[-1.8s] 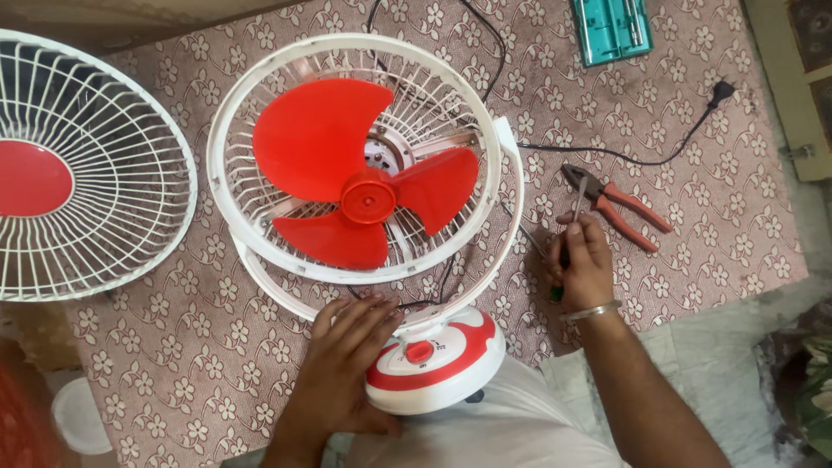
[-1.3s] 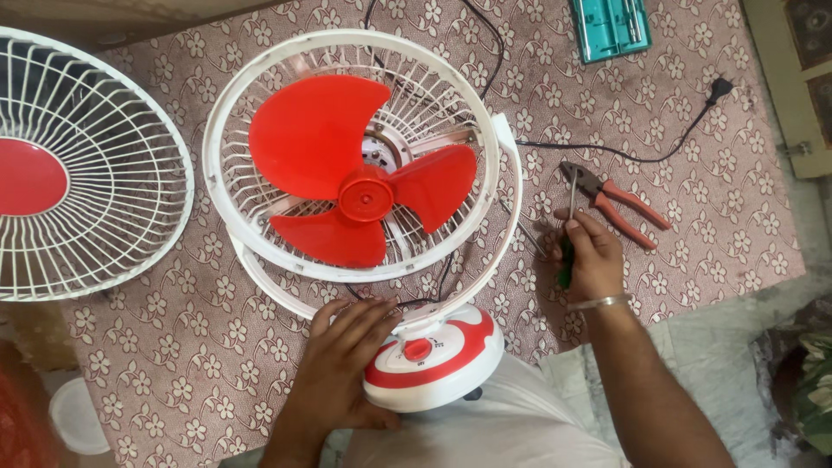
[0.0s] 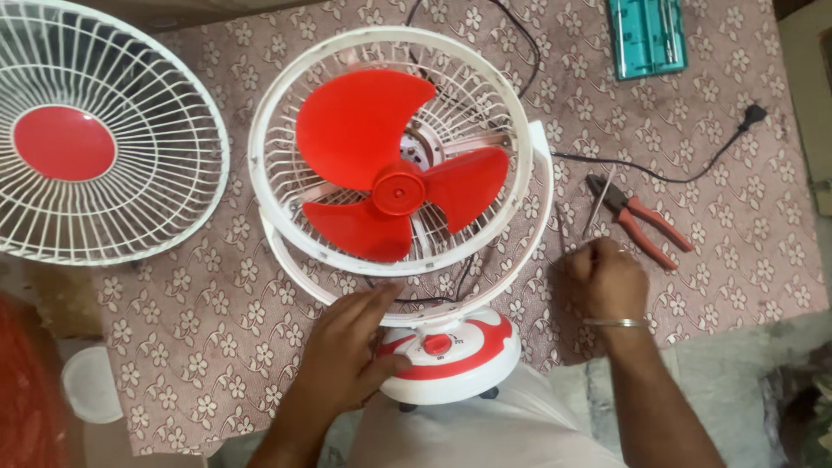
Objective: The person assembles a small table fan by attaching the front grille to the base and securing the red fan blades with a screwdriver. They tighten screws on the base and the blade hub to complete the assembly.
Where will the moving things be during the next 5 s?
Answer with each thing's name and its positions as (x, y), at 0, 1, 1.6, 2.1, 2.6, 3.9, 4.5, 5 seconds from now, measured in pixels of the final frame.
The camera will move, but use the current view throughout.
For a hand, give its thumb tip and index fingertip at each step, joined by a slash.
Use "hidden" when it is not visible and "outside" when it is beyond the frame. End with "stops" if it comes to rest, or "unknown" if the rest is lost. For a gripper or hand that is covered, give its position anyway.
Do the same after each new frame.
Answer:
white table fan with red blades: (400, 208) (404, 210) (409, 212) (408, 207) (417, 200) (436, 204) (429, 204) (427, 197)
green-handled screwdriver: (581, 241) (497, 281) (442, 279) (449, 285) (479, 241) (458, 246) (613, 288) (546, 342)
left hand: (412, 369)/(396, 283) (382, 277)/(375, 250) (370, 273)/(365, 256) (386, 279)/(391, 268) (429, 407)/(401, 292) (433, 415)/(404, 309) (419, 410)/(407, 311) (413, 405)/(393, 345)
right hand: (579, 248)/(587, 248) (495, 249)/(491, 210) (459, 293)/(457, 264) (461, 284)/(454, 290) (508, 248)/(517, 219) (470, 220)/(470, 198) (629, 317)/(617, 297) (521, 356)/(516, 309)

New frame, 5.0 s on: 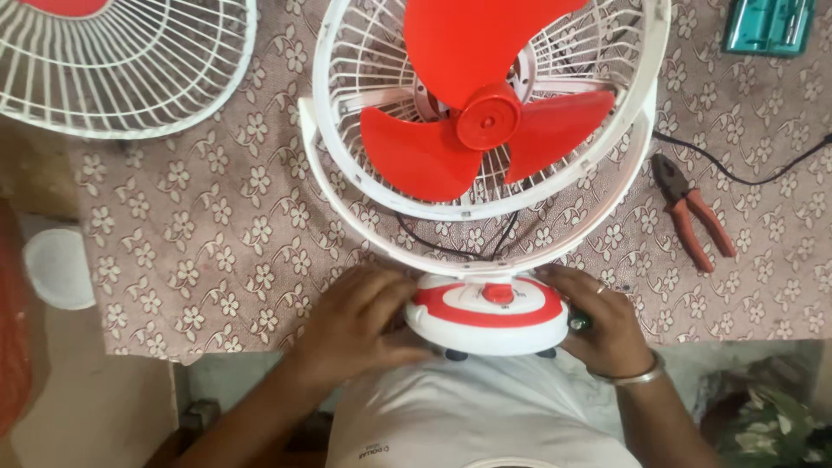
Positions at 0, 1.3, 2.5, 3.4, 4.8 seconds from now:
white table fan with red blades: (486, 140) (513, 163) (499, 169) (509, 169) (520, 171)
green-handled screwdriver: (575, 319) (577, 317) (509, 299) (509, 290) (510, 331)
left hand: (424, 355)/(415, 290) (399, 339)/(426, 313) (413, 319)/(428, 292) (421, 319)/(426, 304) (442, 345)/(456, 281)
right hand: (543, 328)/(551, 279) (543, 313)/(534, 275) (511, 314)/(465, 289) (502, 311)/(466, 296) (510, 389)/(472, 289)

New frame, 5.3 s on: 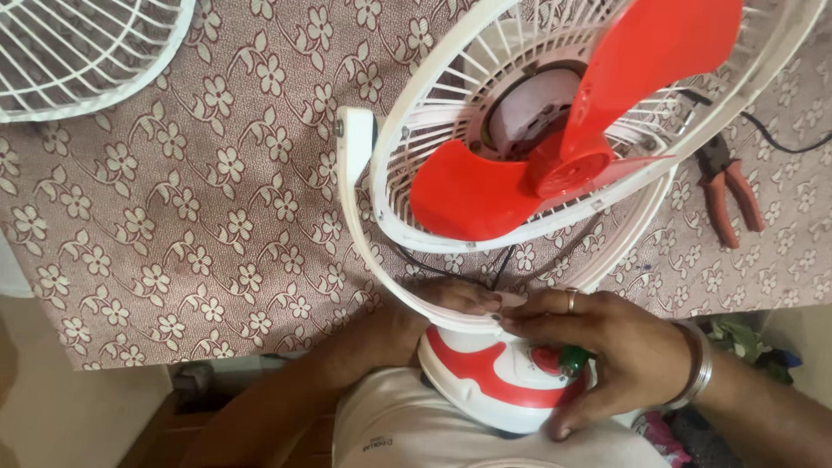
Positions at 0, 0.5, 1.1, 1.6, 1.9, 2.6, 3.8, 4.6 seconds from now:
green-handled screwdriver: (567, 358) (639, 238) (562, 249) (550, 248) (549, 249) (542, 242) (556, 240) (547, 243)
right hand: (564, 436)/(516, 327) (696, 236)/(665, 233) (609, 219)/(586, 203) (564, 226)/(566, 198) (557, 233)/(603, 171) (581, 186)/(574, 166) (594, 181)/(582, 169) (582, 213)/(586, 161)

